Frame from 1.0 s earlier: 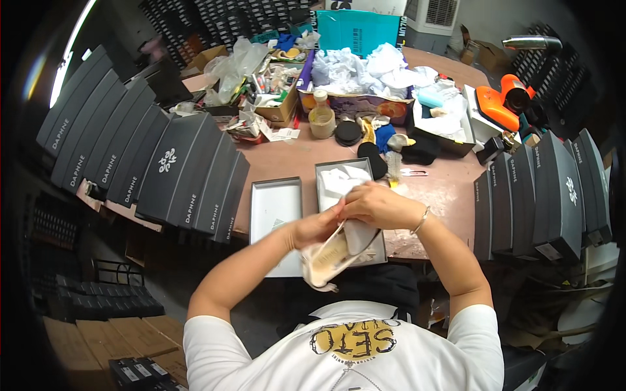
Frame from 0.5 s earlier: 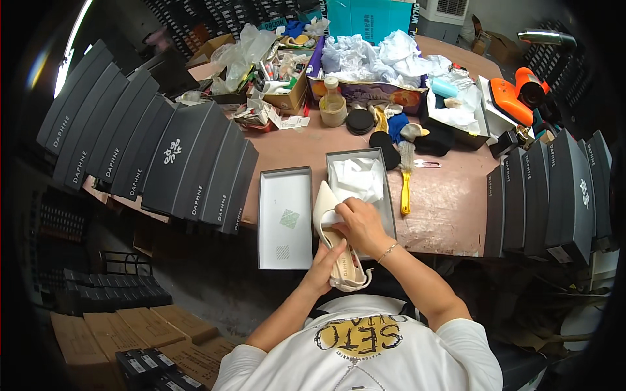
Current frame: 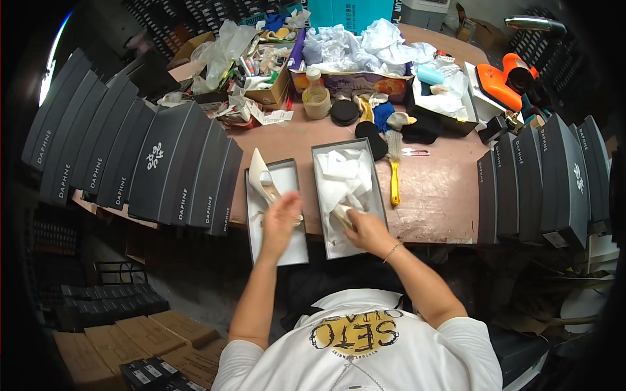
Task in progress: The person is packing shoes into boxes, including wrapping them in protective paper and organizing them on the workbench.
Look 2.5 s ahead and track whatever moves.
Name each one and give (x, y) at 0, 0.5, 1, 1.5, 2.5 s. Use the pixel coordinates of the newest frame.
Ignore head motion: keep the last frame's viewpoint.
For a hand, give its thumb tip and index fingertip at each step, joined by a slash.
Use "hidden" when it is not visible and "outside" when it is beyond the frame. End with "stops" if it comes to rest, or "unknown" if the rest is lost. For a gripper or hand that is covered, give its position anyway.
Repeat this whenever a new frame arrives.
cream pointed high-heel shoe: (266, 186) (266, 186) (266, 186) (266, 186) (211, 225)
cream pointed high-heel shoe: (344, 214) (335, 217) (339, 232) (314, 205) (349, 197)
left hand: (298, 205)/(297, 193) (307, 205)/(341, 205) (342, 247)/(338, 221) (303, 207)/(308, 193) (195, 215)/(203, 205)
right hand: (345, 229)/(352, 221) (351, 228)/(351, 210) (336, 218)/(334, 181) (344, 266)/(337, 209) (350, 229)/(350, 213)

